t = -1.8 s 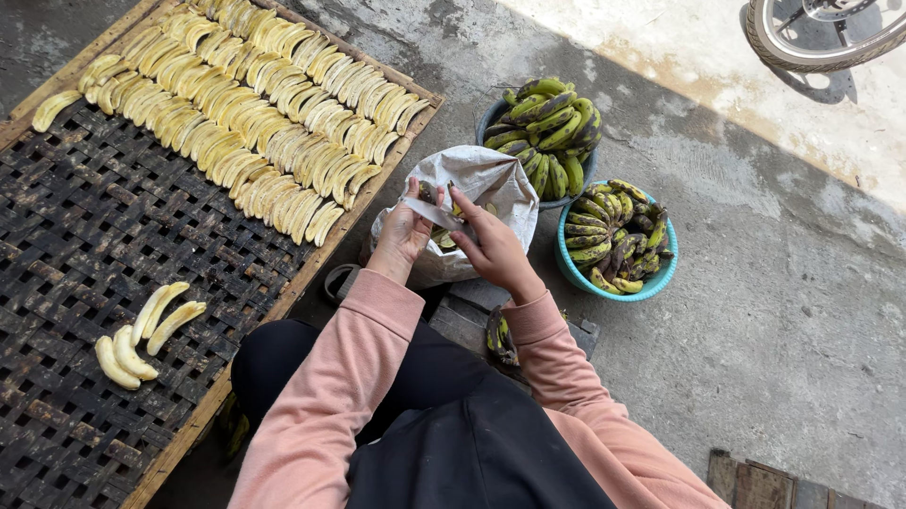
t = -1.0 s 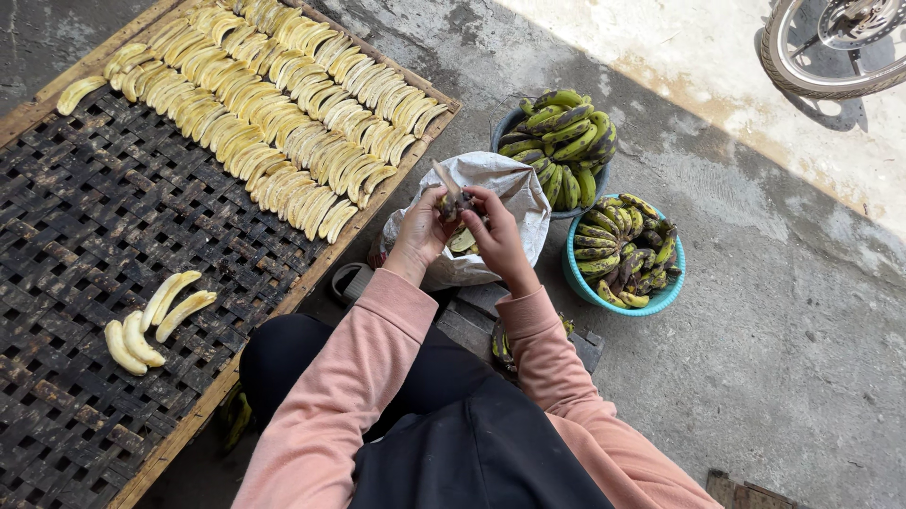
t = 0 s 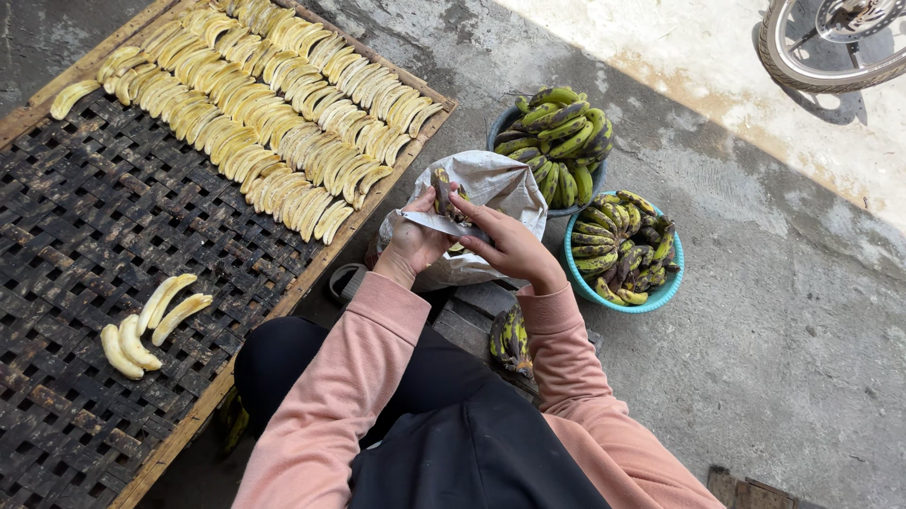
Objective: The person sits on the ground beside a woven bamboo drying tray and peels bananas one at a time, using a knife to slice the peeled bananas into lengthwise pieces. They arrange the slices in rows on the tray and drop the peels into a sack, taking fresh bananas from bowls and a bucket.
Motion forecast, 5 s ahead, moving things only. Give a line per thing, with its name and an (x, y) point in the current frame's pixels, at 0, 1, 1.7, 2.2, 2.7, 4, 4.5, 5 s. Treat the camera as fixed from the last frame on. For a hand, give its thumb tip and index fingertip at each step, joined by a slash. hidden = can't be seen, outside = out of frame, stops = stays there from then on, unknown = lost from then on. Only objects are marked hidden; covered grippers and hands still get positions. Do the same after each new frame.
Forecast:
kitchen knife: (450, 228) (489, 183) (453, 200) (507, 198) (489, 174) (507, 212) (464, 193) (444, 195)
small banana: (443, 194) (453, 185) (453, 184) (459, 182) (463, 184) (412, 186) (437, 188) (423, 190)
left hand: (427, 188)/(454, 184) (438, 179)/(468, 176) (440, 184)/(464, 181) (446, 175)/(472, 175) (462, 191)/(462, 165) (389, 177)/(400, 170) (430, 180)/(437, 169) (430, 187)/(437, 176)
right hand: (459, 242)/(451, 194) (493, 185)/(504, 156) (465, 214)/(456, 175) (509, 176)/(506, 160) (478, 170)/(468, 174) (496, 188)/(499, 181) (455, 202)/(461, 195) (443, 205)/(450, 205)

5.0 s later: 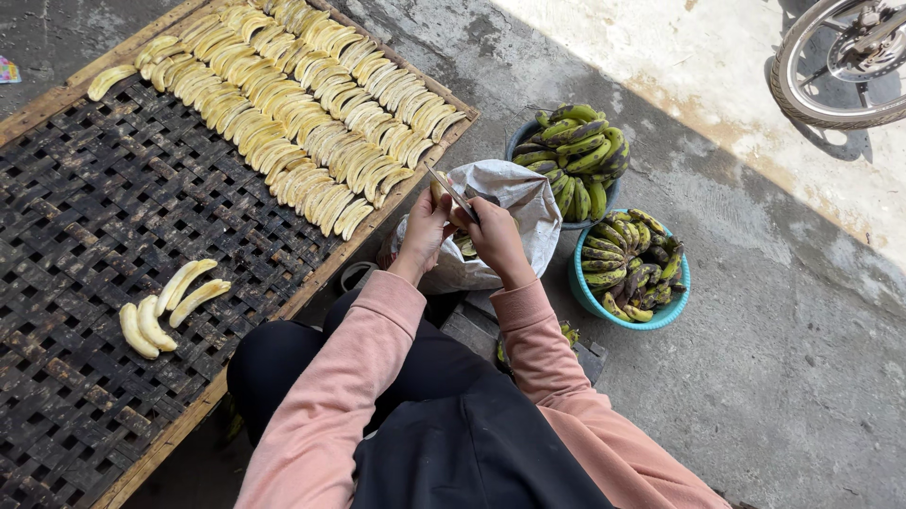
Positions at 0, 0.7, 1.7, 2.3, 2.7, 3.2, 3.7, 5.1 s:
kitchen knife: (460, 201) (511, 180) (530, 204) (514, 205) (523, 209) (517, 205) (519, 177) (430, 230)
small banana: (439, 195) (453, 204) (433, 209) (473, 211) (474, 208) (483, 193) (488, 209) (418, 204)
left hand: (446, 192)/(453, 182) (446, 191)/(451, 186) (417, 184)/(428, 192) (471, 199)/(468, 192) (471, 216)/(477, 198) (479, 199)/(475, 176) (487, 206)/(485, 184) (390, 178)/(403, 174)
right hand: (459, 211)/(466, 212) (491, 183)/(492, 170) (516, 193)/(512, 196) (491, 199)/(492, 196) (511, 203)/(510, 184) (491, 206)/(494, 195) (494, 188)/(498, 179) (443, 246)/(436, 214)

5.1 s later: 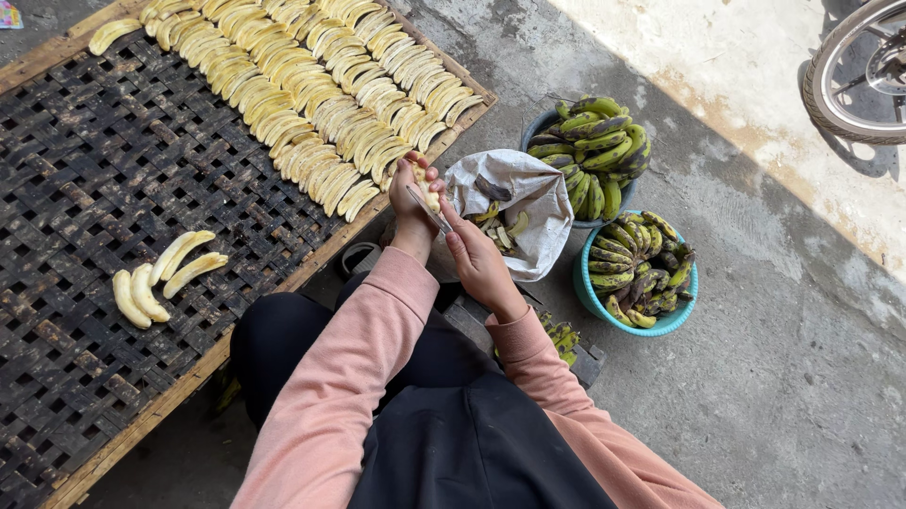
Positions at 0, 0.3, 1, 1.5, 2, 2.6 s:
kitchen knife: (436, 218) (430, 216) (391, 191) (399, 150) (600, 280) (633, 368)
small banana: (426, 189) (417, 194) (391, 202) (297, 205) (169, 277) (169, 277)
left hand: (399, 159)/(412, 156) (395, 163)/(407, 163) (380, 174)/(389, 165) (314, 169)/(314, 167) (266, 161)/(240, 144) (511, 324)/(484, 302)
right hand: (448, 235)/(443, 202) (438, 229)/(432, 196) (405, 210)/(394, 180) (409, 172)/(411, 118) (605, 247)/(614, 232) (643, 337)/(645, 324)

